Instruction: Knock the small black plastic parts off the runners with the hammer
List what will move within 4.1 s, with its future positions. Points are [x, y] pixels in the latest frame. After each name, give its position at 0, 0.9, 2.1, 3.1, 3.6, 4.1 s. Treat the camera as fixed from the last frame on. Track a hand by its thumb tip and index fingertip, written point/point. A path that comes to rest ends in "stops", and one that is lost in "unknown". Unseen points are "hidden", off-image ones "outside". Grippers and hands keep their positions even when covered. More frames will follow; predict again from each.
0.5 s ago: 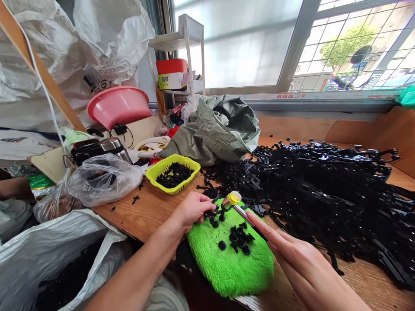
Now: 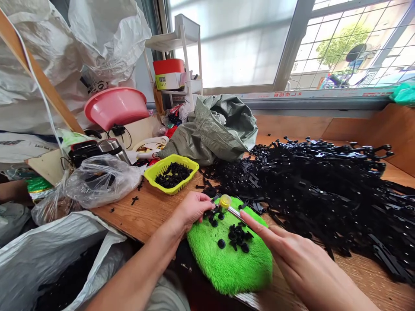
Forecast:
small hammer with yellow-capped head: [233, 212] [241, 210] [228, 219] hidden hidden [240, 245]
bunch of black plastic runners with round parts: [211, 213] [211, 210] [209, 216] [208, 254] [208, 256] [212, 256]
left hand: [215, 206]/[216, 208] [214, 206]/[209, 208] [212, 207]/[208, 208] [213, 242]/[217, 236] [215, 244]/[219, 237] [215, 247]/[220, 248]
right hand: [273, 237]/[246, 209] [269, 245]/[247, 213] [278, 251]/[243, 219] unknown

